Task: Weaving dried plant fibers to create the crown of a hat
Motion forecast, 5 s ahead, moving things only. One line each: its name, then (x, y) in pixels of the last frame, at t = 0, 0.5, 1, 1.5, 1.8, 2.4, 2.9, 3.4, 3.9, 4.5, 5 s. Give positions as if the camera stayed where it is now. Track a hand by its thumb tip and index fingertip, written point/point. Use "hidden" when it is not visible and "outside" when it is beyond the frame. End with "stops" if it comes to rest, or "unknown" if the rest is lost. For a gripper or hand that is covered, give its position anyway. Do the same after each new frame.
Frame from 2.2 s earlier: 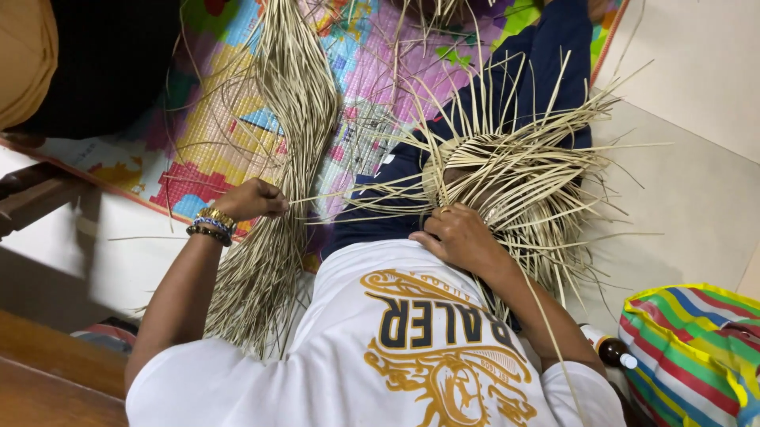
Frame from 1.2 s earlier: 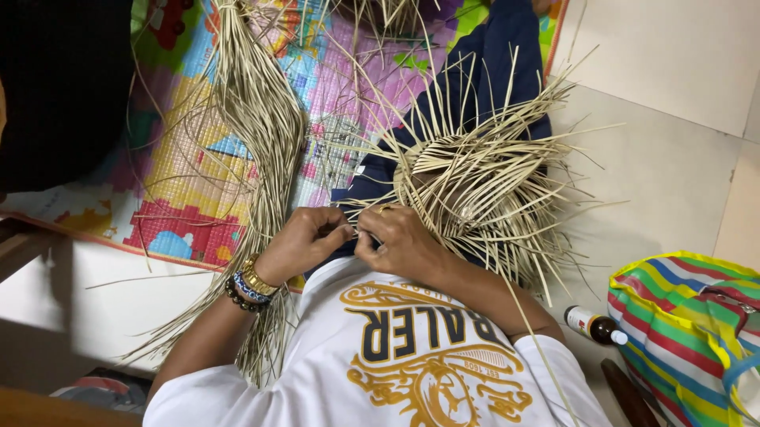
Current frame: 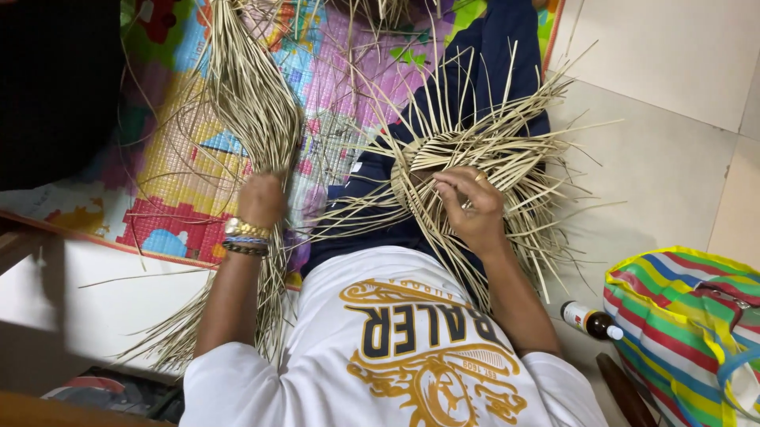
left hand: (284, 189)/(289, 185) (398, 178)/(391, 183) (405, 175)/(397, 180) (401, 174)/(401, 171) (406, 175)/(400, 178) (401, 174)/(393, 181) (392, 176)/(385, 186) (392, 178)/(394, 186) (397, 177)/(395, 180) stops
right hand: (440, 184)/(435, 177) (415, 193)/(412, 186) (418, 173)/(410, 169) (420, 166)/(406, 159) (411, 169)/(404, 161) (420, 175)/(419, 171) (370, 228)/(360, 221) (415, 180)/(402, 169) (400, 167)/(406, 167) (400, 165)/(404, 170) (404, 170)/(400, 171)

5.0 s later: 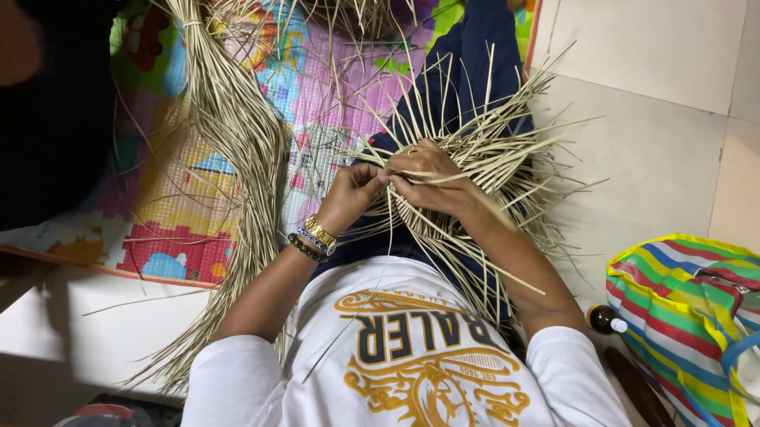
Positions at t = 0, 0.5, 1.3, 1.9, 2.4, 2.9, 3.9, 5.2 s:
right hand: (391, 178)/(387, 179) (388, 165)/(388, 160) (405, 191)/(396, 190) (400, 196)/(396, 193) (393, 165)/(391, 160) (390, 167)/(393, 163) (419, 159)/(405, 169) (400, 164)/(387, 166)

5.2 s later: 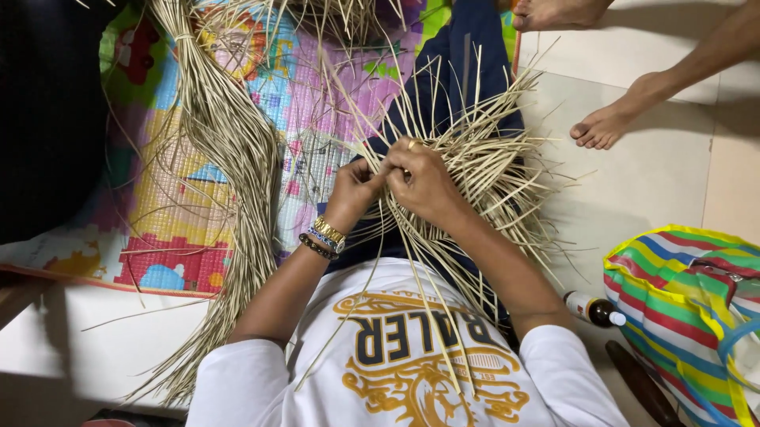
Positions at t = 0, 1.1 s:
right hand: (398, 167)/(385, 169) (373, 195)/(367, 196)

